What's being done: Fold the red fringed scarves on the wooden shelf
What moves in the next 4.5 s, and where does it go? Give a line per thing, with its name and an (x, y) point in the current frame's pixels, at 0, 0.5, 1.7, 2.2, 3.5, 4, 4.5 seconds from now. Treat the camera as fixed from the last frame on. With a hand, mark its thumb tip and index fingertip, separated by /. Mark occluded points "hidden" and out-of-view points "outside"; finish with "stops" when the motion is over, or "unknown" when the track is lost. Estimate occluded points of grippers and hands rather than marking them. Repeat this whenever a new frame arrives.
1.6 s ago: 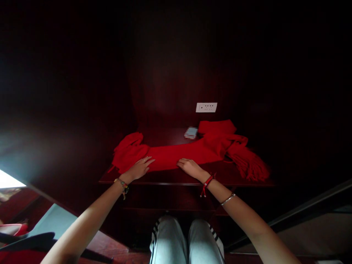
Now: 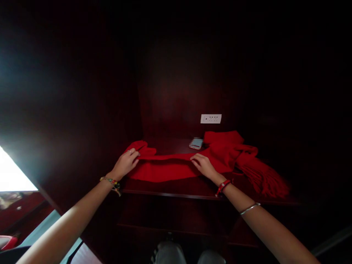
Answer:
red fringed scarf: (173, 168) (175, 167) (179, 165) (183, 165) (184, 163) (182, 164) (178, 163)
left hand: (138, 159)/(140, 159) (135, 176)/(138, 177) (172, 172)/(169, 164) (169, 173)/(166, 163) (180, 168)/(180, 161) (171, 171)/(170, 165) (155, 164)/(155, 160)
right hand: (192, 162)/(189, 163) (192, 171)/(188, 171) (188, 167)/(188, 160) (199, 168)/(200, 161) (190, 173)/(189, 162) (193, 175)/(192, 165) unknown

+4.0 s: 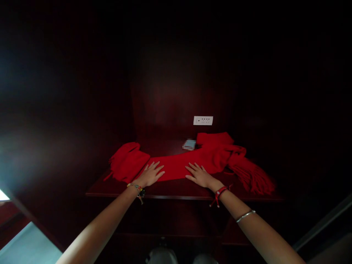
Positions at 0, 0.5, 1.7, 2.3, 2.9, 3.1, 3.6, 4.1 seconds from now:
red fringed scarf: (175, 166) (171, 165) (170, 163) (216, 137) (213, 147) (190, 154) (174, 157) (176, 156)
left hand: (164, 173)/(164, 166) (148, 166)/(148, 162) (157, 157)/(157, 156) (220, 118)/(221, 114) (202, 144)/(204, 140) (170, 152)/(171, 147) (151, 161)/(152, 155) (156, 156)/(160, 156)

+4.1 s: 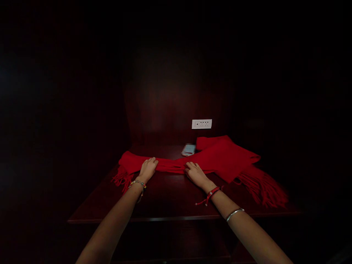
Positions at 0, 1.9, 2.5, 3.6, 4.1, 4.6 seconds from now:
red fringed scarf: (176, 166) (177, 181) (178, 178) (181, 181) (186, 178) (190, 170)
right hand: (187, 172)/(186, 173) (198, 173)/(196, 174) (190, 163)/(188, 164) (205, 188)/(199, 186) (212, 179)/(205, 176) (210, 177)/(205, 176)

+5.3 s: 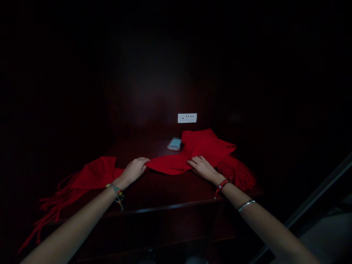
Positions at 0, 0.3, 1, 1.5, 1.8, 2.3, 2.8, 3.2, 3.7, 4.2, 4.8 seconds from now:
red fringed scarf: (173, 164) (172, 160) (168, 148) (166, 151) (166, 139) (172, 165) (165, 170) (166, 168) (165, 170) (162, 170) (162, 170)
left hand: (145, 165)/(150, 164) (132, 160)/(138, 159) (125, 144)/(126, 144) (119, 147)/(122, 146) (114, 135)/(118, 132) (116, 177)/(127, 178) (161, 164)/(161, 159) (159, 166)/(154, 160) unknown
right hand: (193, 167)/(187, 163) (199, 155)/(193, 153) (194, 140)/(191, 140) (193, 147)/(189, 144) (197, 143)/(189, 138) (201, 166)/(194, 165) (170, 168)/(169, 161) (168, 167)/(171, 159) (170, 161)/(174, 155) (164, 168)/(167, 161) (166, 169)/(167, 162)

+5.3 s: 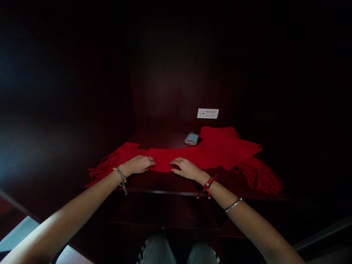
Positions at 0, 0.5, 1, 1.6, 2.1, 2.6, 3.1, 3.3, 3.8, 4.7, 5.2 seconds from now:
red fringed scarf: (176, 154) (177, 153) (181, 154) (181, 157) (182, 158) (175, 146) (224, 130) (230, 146) (203, 152) (196, 153) (197, 156)
left hand: (150, 168)/(154, 167) (158, 157)/(156, 159) (156, 157)/(156, 158) (162, 153)/(163, 152) (157, 151)/(159, 151) (168, 131)/(169, 129) (221, 111)/(220, 108) (231, 133)/(226, 125) (180, 167)/(178, 156) (157, 146)/(160, 143) (160, 161)/(164, 153)
right hand: (171, 170)/(169, 165) (176, 162)/(173, 161) (170, 162)/(168, 162) (172, 171)/(170, 172) (164, 171)/(164, 172) (189, 150)/(181, 143) (253, 125)/(244, 120) (259, 143)/(250, 137) (212, 154)/(206, 144) (217, 162)/(212, 155) (215, 162)/(209, 155)

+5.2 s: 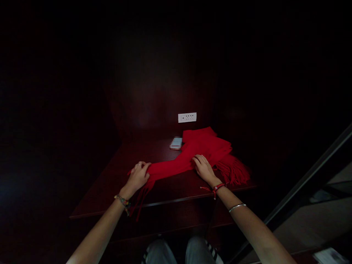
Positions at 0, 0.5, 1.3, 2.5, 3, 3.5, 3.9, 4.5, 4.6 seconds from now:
red fringed scarf: (181, 163) (182, 164) (184, 167) (178, 170) (180, 170) (177, 172) (177, 166) stops
left hand: (148, 174)/(151, 165) (155, 176)/(158, 174) (152, 174)/(156, 172) (146, 187)/(149, 188) (149, 168)/(150, 166) (147, 168)/(148, 168) (145, 166)/(146, 169) (151, 190)/(154, 177) (150, 192)/(152, 177)
right hand: (198, 165)/(192, 159) (192, 169)/(191, 170) (194, 178)/(191, 178) (188, 175)/(187, 176) (187, 172)/(185, 167) (183, 157)/(180, 155) (185, 148)/(183, 149) (177, 179)/(172, 170) (178, 180)/(174, 172)

